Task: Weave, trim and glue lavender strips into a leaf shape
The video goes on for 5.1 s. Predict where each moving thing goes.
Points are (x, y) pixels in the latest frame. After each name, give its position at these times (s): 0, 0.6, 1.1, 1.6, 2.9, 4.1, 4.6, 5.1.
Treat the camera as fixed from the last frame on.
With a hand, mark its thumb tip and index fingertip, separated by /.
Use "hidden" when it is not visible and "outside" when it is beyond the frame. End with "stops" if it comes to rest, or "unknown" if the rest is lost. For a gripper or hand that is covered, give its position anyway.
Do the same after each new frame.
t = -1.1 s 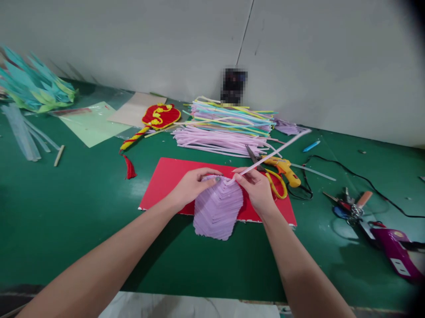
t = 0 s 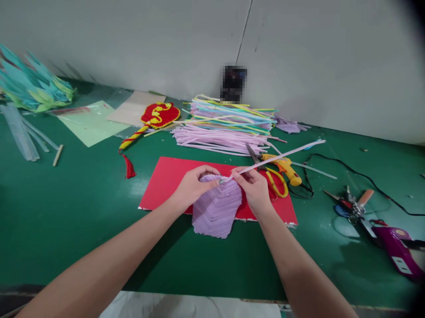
long lavender pipe cleaner: (279, 156) (277, 156) (263, 158) (275, 155) (252, 147) (268, 162) (271, 161) (274, 160)
left hand: (221, 181)/(219, 176) (221, 183)/(219, 174) (221, 185)/(224, 173) (221, 183)/(219, 185) (224, 193)/(225, 195) (221, 187)/(220, 178) (224, 187)/(222, 181) (223, 187)/(221, 181)
right hand: (233, 174)/(234, 171) (233, 174)/(233, 172) (235, 173)/(237, 169) (231, 176)/(234, 174) (227, 184)/(229, 175) (233, 180)/(233, 180) stops

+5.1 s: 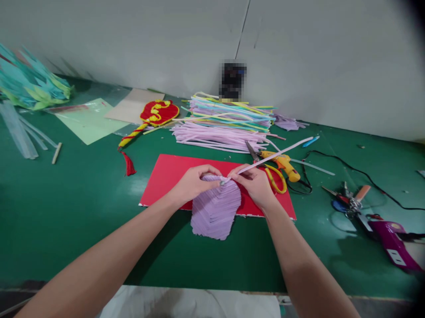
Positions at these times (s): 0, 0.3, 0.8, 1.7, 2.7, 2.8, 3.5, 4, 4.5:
lavender woven leaf: (216, 208) (215, 208) (214, 207) (214, 206) (213, 203) (213, 201) (221, 186) (223, 186) (227, 194)
long lavender pipe cleaner: (272, 156) (274, 156) (256, 155) (264, 151) (255, 152) (259, 151) (330, 128) (270, 145) (286, 161)
red and yellow scissors: (266, 170) (266, 170) (266, 170) (266, 170) (260, 169) (262, 168) (301, 200) (288, 204) (279, 204)
left hand: (223, 183)/(220, 178) (223, 182)/(219, 178) (220, 179)/(218, 175) (220, 178)/(219, 176) (219, 175)/(216, 175) (218, 173)/(216, 173) (233, 158)/(228, 161) (233, 160)/(230, 162) (241, 171)/(238, 172)
right hand: (231, 175)/(232, 175) (230, 176)/(231, 176) (228, 176)/(228, 175) (226, 177)/(226, 177) (263, 180)/(269, 174) (261, 180)/(267, 174) (290, 213)/(295, 207) (279, 211)/(287, 214) (271, 211)/(276, 213)

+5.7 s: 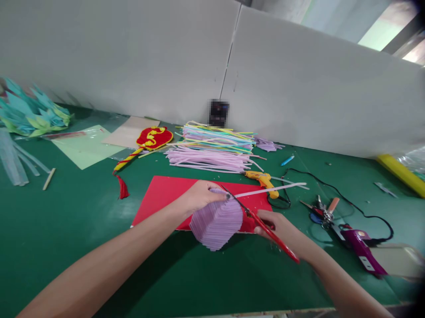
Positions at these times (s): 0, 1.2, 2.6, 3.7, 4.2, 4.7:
lavender woven leaf: (216, 220) (204, 215) (205, 215) (205, 220) stops
long lavender pipe cleaner: (269, 190) (264, 184) (219, 179) (219, 179) (228, 180) (230, 170)
yellow hot glue gun: (264, 179) (264, 179) (263, 180) (273, 169) (276, 169) (272, 170)
left hand: (229, 197)/(227, 197) (207, 190)/(207, 190) (205, 190)/(206, 190) (205, 195)/(204, 192) (219, 179)/(219, 184) (227, 169)/(227, 170)
right hand: (250, 227)/(259, 232) (259, 194)/(256, 196) (267, 180)/(274, 187) (276, 177)/(277, 172) (264, 180)/(275, 176) (258, 179)/(270, 176)

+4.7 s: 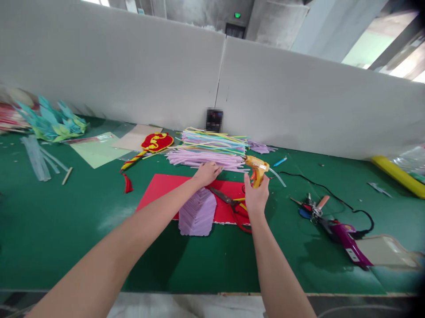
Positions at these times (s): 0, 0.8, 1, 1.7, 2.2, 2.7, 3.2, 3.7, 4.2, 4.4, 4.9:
lavender woven leaf: (198, 213) (198, 214) (198, 217) (199, 218) stops
yellow hot glue gun: (258, 167) (227, 174) (228, 174) (227, 176) (224, 177) (221, 179) stops
left hand: (220, 168)/(221, 169) (198, 191)/(200, 187) (199, 194)/(199, 191) (197, 192)/(196, 191) (198, 199)/(198, 197) (198, 201)/(192, 193) stops
right hand: (246, 174)/(258, 173) (226, 187)/(229, 181) (228, 185)/(232, 180) (220, 187)/(234, 181) (224, 189)/(231, 181) (223, 190)/(228, 182) (223, 191)/(227, 182) (225, 191)/(227, 181) stops

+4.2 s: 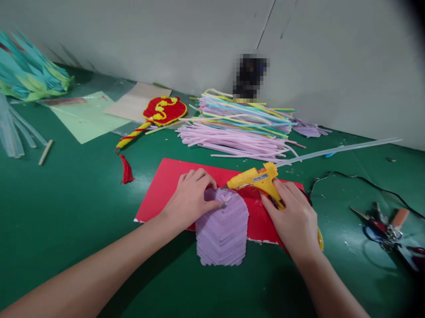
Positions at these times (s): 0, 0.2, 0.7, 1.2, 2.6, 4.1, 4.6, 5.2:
yellow hot glue gun: (260, 179) (260, 179) (260, 179) (261, 179) (267, 180) (295, 179) stops
right hand: (266, 194)/(269, 180) (267, 194)/(269, 180) (269, 194)/(269, 180) (270, 195)/(269, 180) (274, 194)/(275, 180) (240, 198)/(238, 198) (229, 200)/(230, 198) (237, 197)/(235, 198)

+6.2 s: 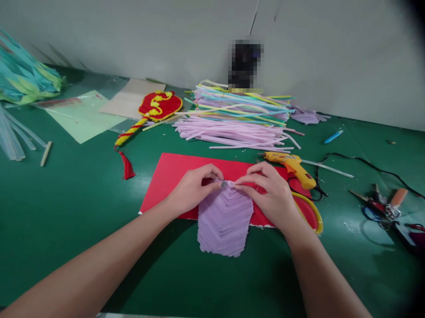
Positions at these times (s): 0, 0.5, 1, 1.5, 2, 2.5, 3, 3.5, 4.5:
right hand: (239, 185)/(234, 183) (239, 183)/(236, 180) (238, 182)/(238, 185) (236, 183)/(235, 185) (239, 181)/(237, 179) (246, 172)/(242, 173) (234, 187)/(233, 186) stops

